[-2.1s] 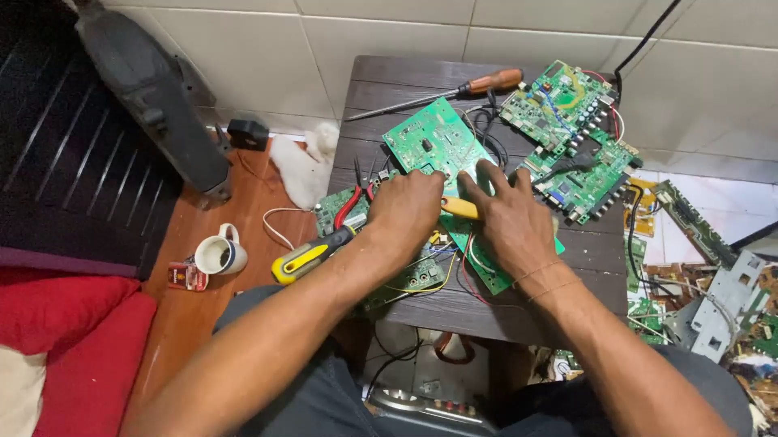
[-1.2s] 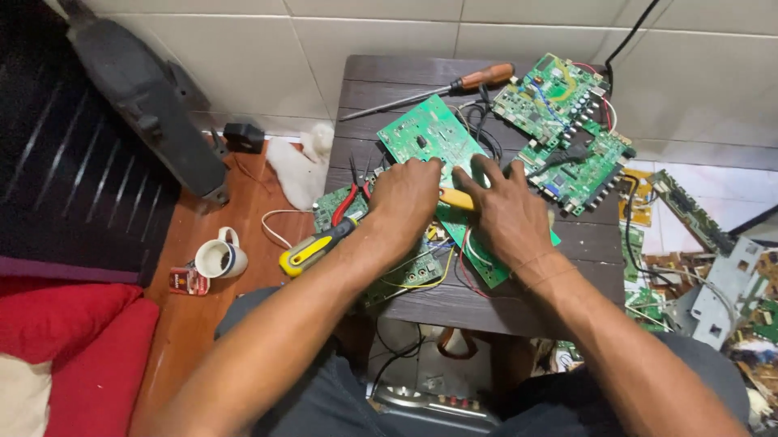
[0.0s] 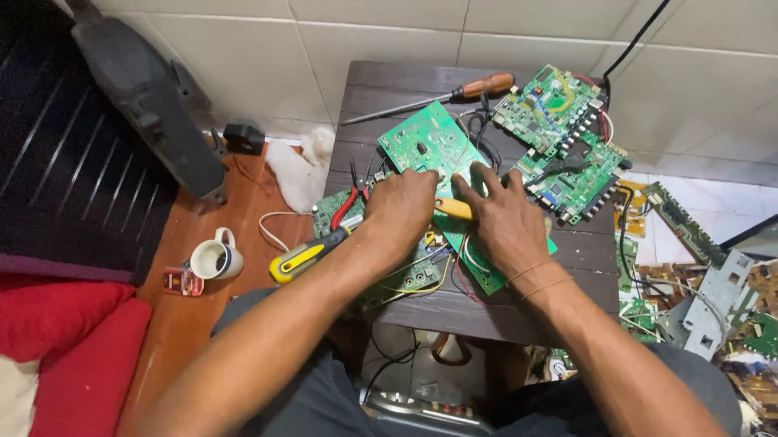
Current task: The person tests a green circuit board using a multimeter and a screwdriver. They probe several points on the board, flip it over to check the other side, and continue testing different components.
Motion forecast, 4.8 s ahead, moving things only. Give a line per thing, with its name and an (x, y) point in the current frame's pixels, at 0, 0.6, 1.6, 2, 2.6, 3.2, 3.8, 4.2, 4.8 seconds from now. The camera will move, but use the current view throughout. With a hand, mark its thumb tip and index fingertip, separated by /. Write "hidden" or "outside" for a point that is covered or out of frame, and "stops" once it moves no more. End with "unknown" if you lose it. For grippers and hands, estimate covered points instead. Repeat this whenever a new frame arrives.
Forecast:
large green circuit board: (455, 185) (455, 186) (453, 186) (453, 186) (451, 186) (464, 197) (463, 199) (464, 198) (462, 191)
yellow and black screwdriver: (316, 250) (318, 246) (315, 248) (322, 247) (306, 239) (270, 238) (264, 237) (269, 238) (271, 236)
yellow tool with red tip: (456, 209) (456, 208) (454, 209) (456, 209) (453, 211) (553, 160) (526, 171) (525, 178) (472, 206)
left hand: (419, 190)/(428, 193) (421, 189)/(429, 190) (420, 192)/(430, 193) (422, 189)/(433, 189) (409, 172)/(428, 167) (399, 161)/(407, 157) (396, 171)/(406, 170) (401, 177)/(411, 176) (403, 183)/(410, 183)
right hand: (468, 222)/(460, 182) (468, 222)/(459, 181) (473, 224)/(460, 183) (464, 223)/(459, 182) (475, 214)/(458, 181) (541, 150)/(540, 145) (525, 187)/(530, 182) (530, 206)/(540, 187) (484, 228)/(481, 209)

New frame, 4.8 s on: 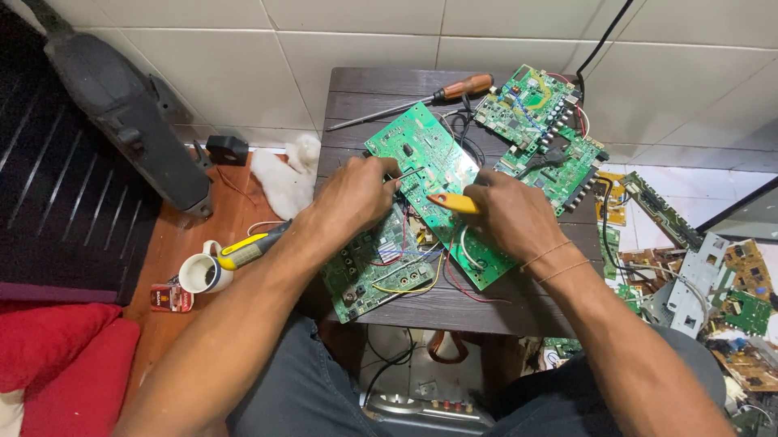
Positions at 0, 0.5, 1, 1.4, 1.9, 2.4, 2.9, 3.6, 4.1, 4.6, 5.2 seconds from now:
yellow and black screwdriver: (263, 244) (262, 244) (260, 247) (259, 248) (259, 250) (257, 249) (278, 253) (312, 260) (317, 257) (327, 258) (321, 264)
yellow tool with red tip: (459, 203) (492, 168) (498, 177) (508, 166) (522, 157) (520, 157) (507, 164) (524, 180) (503, 198) stops
left hand: (391, 184)/(398, 183) (389, 182)/(397, 181) (390, 182)/(396, 182) (391, 182)/(398, 184) (393, 186)/(396, 187) (391, 186)/(395, 188) (397, 180)/(395, 178) (450, 224)/(460, 221) (447, 234)/(459, 238) (454, 242)/(469, 241) (449, 243)/(459, 244)
right hand: (472, 224)/(468, 206) (502, 182)/(500, 176) (497, 200)/(502, 191) (488, 194)/(493, 188) (493, 187)/(495, 177) (493, 177)/(494, 177) (490, 175)/(501, 210) (521, 207)/(521, 206) (512, 223)/(509, 220) (513, 222)/(510, 219) (497, 222)/(514, 225)

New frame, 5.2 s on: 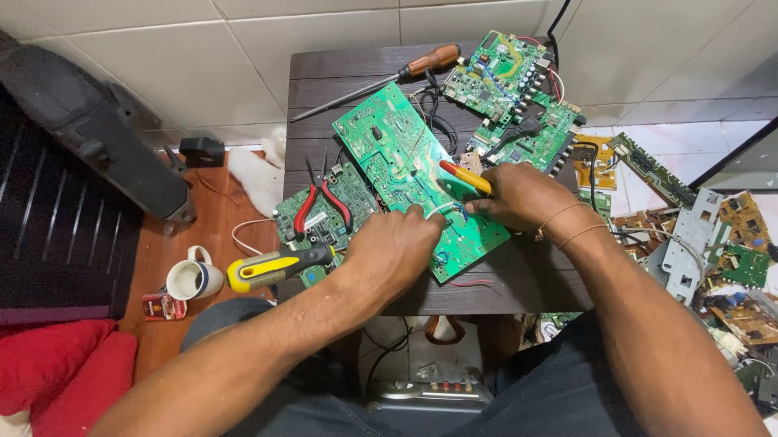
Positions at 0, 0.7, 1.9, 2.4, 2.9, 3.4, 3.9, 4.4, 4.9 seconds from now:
yellow and black screwdriver: (287, 265) (259, 243) (271, 251) (272, 257) (278, 257) (283, 259) (281, 264) (288, 273) (289, 269)
yellow tool with red tip: (470, 178) (480, 163) (462, 161) (456, 165) stops
left hand: (418, 229)/(430, 230) (391, 205)/(413, 208) (398, 212)/(406, 210) (398, 213)/(402, 211) (403, 213)/(407, 215) (406, 209)/(407, 214) (404, 213)/(408, 215) stops
right hand: (469, 202)/(488, 203) (476, 192)/(482, 193) (451, 184)/(472, 187) (438, 181)/(468, 187) (437, 186)/(466, 191) stops

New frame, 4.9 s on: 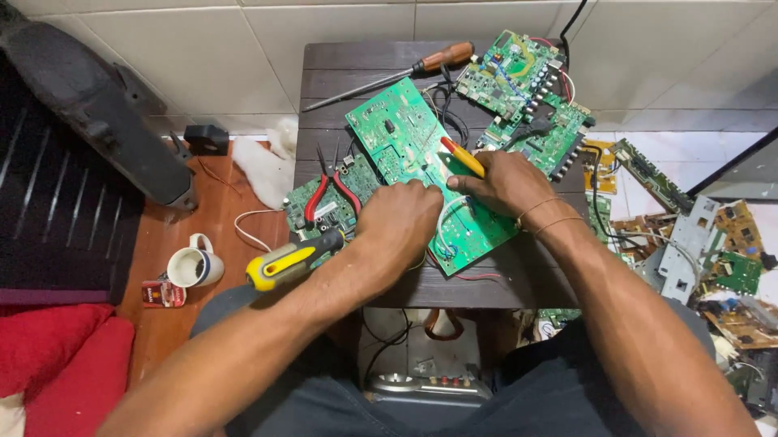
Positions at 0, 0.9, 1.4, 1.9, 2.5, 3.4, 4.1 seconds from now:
yellow and black screwdriver: (301, 256) (299, 260) (309, 262) (307, 267) (306, 265) (271, 249) (289, 249)
left hand: (421, 207)/(423, 210) (421, 206)/(424, 208) (423, 206)/(425, 205) (425, 205)/(426, 207) (424, 206)/(427, 206) (392, 196)/(409, 196) (418, 207)/(425, 207)

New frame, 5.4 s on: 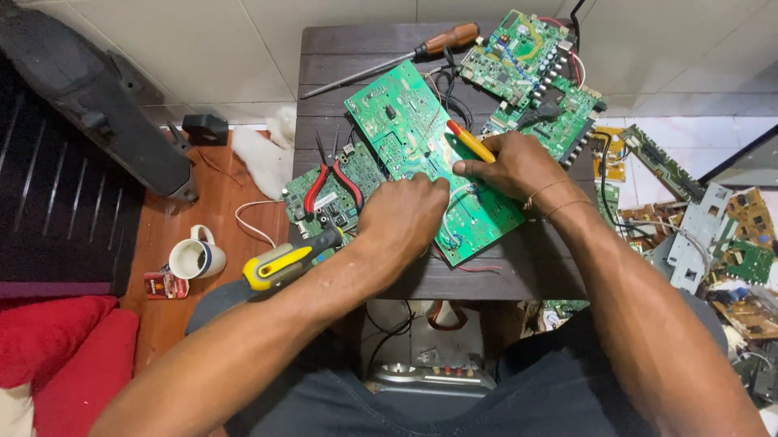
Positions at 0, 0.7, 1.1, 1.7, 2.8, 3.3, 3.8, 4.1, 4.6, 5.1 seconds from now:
yellow and black screwdriver: (299, 255) (300, 257) (304, 252) (309, 254) (306, 241) (309, 242) (303, 240) (305, 240) (307, 246) (305, 239)

